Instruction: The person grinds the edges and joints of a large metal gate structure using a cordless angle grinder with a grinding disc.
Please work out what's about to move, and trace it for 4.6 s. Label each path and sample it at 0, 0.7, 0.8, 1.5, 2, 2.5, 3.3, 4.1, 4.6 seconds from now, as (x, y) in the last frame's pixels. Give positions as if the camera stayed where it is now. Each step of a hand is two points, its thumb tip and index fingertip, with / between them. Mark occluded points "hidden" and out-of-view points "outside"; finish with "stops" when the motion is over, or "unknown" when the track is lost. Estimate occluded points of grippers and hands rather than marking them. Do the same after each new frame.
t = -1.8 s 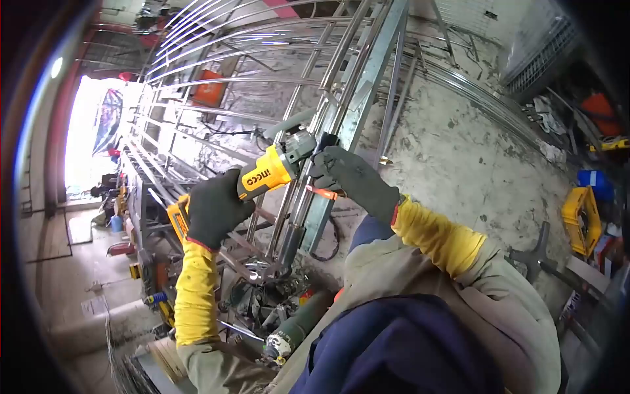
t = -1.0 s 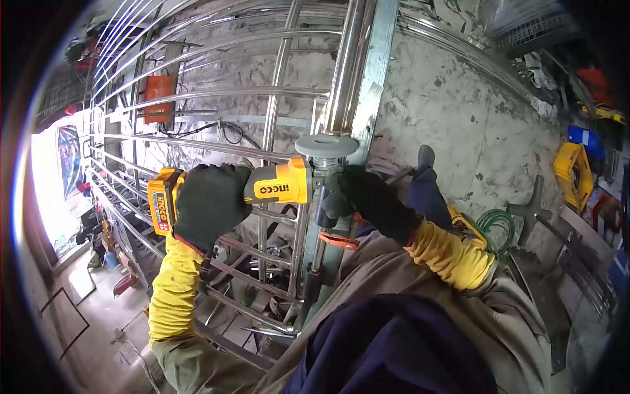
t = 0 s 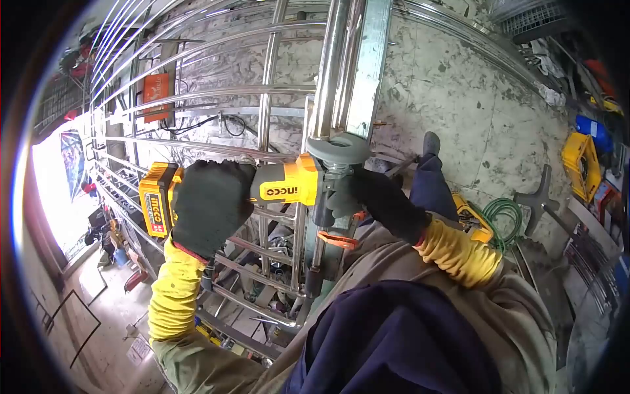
yellow cordless angle grinder: (258, 185) (245, 178) (245, 180) (268, 189) (255, 173) (259, 176) (238, 197) (243, 187) (240, 184)
left hand: (243, 195)/(243, 181) (235, 188)/(232, 174) (236, 189)/(234, 175) (254, 200)/(251, 185) (243, 184)/(244, 168) (249, 187)/(248, 171) (223, 207)/(225, 189) (230, 199)/(230, 182) (229, 194)/(229, 180)
right hand: (347, 182)/(334, 186) (326, 178)/(318, 188) (330, 178)/(319, 189) (352, 179)/(339, 193) (339, 191)/(330, 184) (344, 189)/(340, 191) (325, 194)/(319, 192) (333, 178)/(318, 181) (329, 173)/(315, 185)

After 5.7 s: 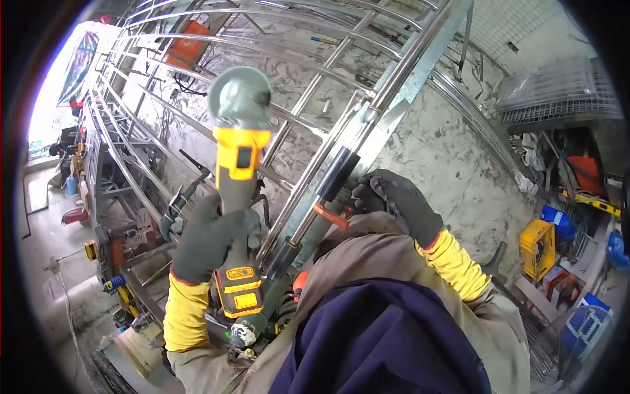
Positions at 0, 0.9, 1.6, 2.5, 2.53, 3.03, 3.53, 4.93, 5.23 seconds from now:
yellow cordless angle grinder: (237, 185) (381, 236) (421, 190) (405, 185) (406, 188) (425, 200) (263, 196) (288, 125) (268, 125)
left hand: (239, 220)/(238, 201) (369, 204)/(383, 193) (455, 211)/(436, 192) (438, 227)/(438, 201) (438, 230)/(439, 205) (450, 241)/(444, 219) (312, 210)/(316, 202) (276, 132)/(282, 116) (259, 136)/(263, 113)
right hand: (378, 179)/(361, 182) (426, 238)/(405, 222) (397, 176)/(400, 161) (372, 198)/(387, 160) (373, 200)/(387, 162) (400, 224)/(413, 166) (362, 194)/(355, 169) (361, 151)/(351, 155) (357, 147)/(345, 148)

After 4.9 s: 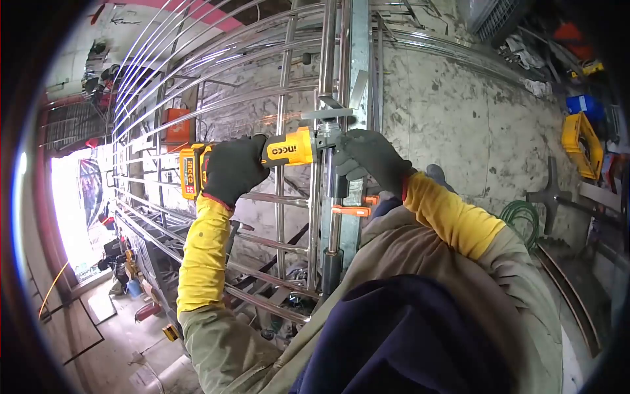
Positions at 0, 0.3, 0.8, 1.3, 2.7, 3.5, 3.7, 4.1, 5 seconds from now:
yellow cordless angle grinder: (268, 153) (246, 161) (270, 150) (259, 155) (257, 150) (226, 161) (229, 158) (247, 153) (228, 162)
left hand: (264, 163)/(262, 148) (249, 174)/(242, 154) (263, 159)/(263, 146) (256, 163)/(253, 151) (253, 160)/(252, 146) (226, 177)/(224, 150) (229, 174)/(227, 148) (244, 163)/(243, 145) (228, 180)/(224, 156)
right hand: (340, 139)/(335, 147) (326, 138)/(321, 144) (346, 138)/(337, 145) (338, 138)/(330, 144) (338, 138)/(326, 141) (317, 138)/(307, 141) (320, 141)/(310, 142) (331, 138)/(321, 142) (319, 142)/(312, 148)

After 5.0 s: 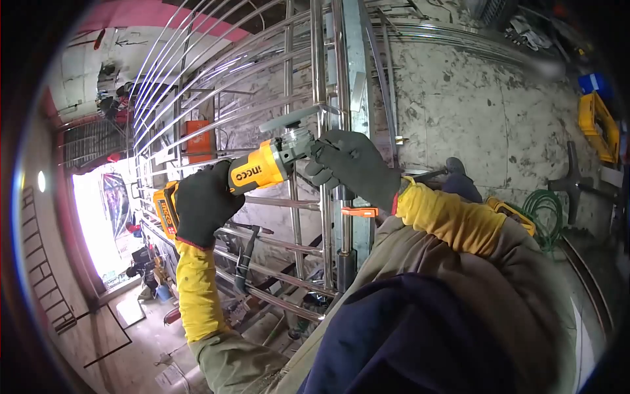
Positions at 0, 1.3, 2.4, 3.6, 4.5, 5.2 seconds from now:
yellow cordless angle grinder: (234, 175) (260, 169) (280, 160) (274, 161) (253, 168) (244, 172)
left hand: (238, 191)/(232, 169) (260, 180)/(257, 164) (274, 170)/(273, 158) (269, 171)/(267, 160) (253, 180)/(251, 161) (249, 184)/(244, 165)
right hand: (314, 150)/(310, 156) (337, 143)/(330, 149) (349, 139)/(346, 148) (344, 139)/(339, 148) (330, 147)/(324, 150) (327, 146)/(319, 150)

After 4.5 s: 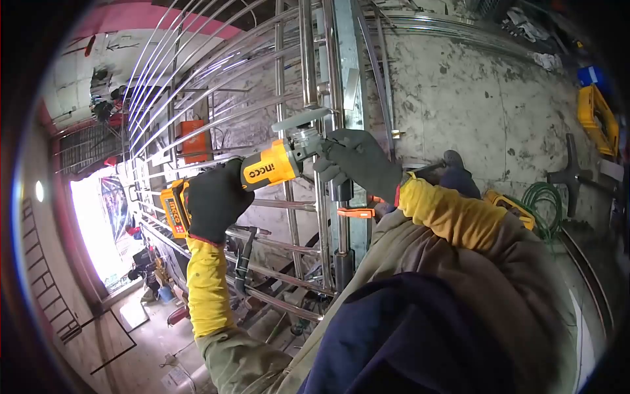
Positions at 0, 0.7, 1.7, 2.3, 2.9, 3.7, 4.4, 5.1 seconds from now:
yellow cordless angle grinder: (245, 173) (237, 178) (262, 161) (238, 179) (265, 168) (266, 168) (236, 186) (259, 168)
left hand: (246, 185)/(244, 165) (242, 190)/(236, 171) (255, 168)/(256, 157) (243, 192)/(238, 170) (263, 180)/(260, 166) (264, 178)/(259, 165) (244, 199)/(235, 177) (261, 180)/(257, 164)
right hand: (322, 149)/(316, 153) (319, 150)/(311, 154) (331, 142)/(326, 147) (312, 148)/(312, 155) (334, 142)/(329, 148) (334, 141)/(332, 149) (310, 152)/(306, 156) (328, 142)/(324, 150)

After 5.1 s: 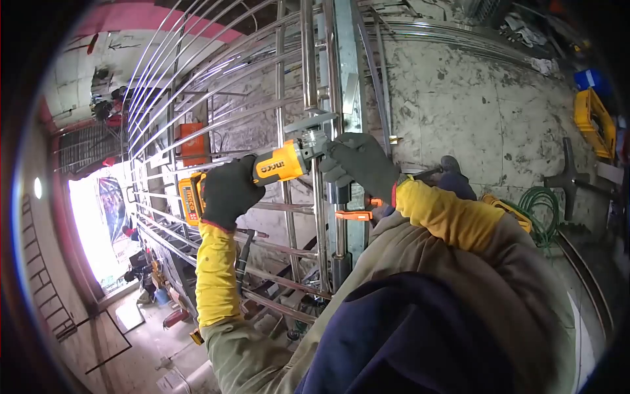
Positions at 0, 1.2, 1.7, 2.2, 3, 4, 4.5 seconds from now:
yellow cordless angle grinder: (258, 169) (261, 169) (237, 186) (243, 179) (249, 177) (267, 169) (239, 189)
left hand: (260, 182)/(256, 166) (264, 182)/(258, 165) (243, 197)/(235, 178) (250, 195)/(241, 174) (255, 189)/(250, 168) (268, 181)/(263, 167) (247, 204)/(238, 182)
right hand: (326, 145)/(322, 153) (329, 144)/(330, 154) (313, 150)/(303, 154) (318, 148)/(314, 158) (324, 147)/(322, 158) (333, 143)/(333, 154) (312, 153)/(309, 163)

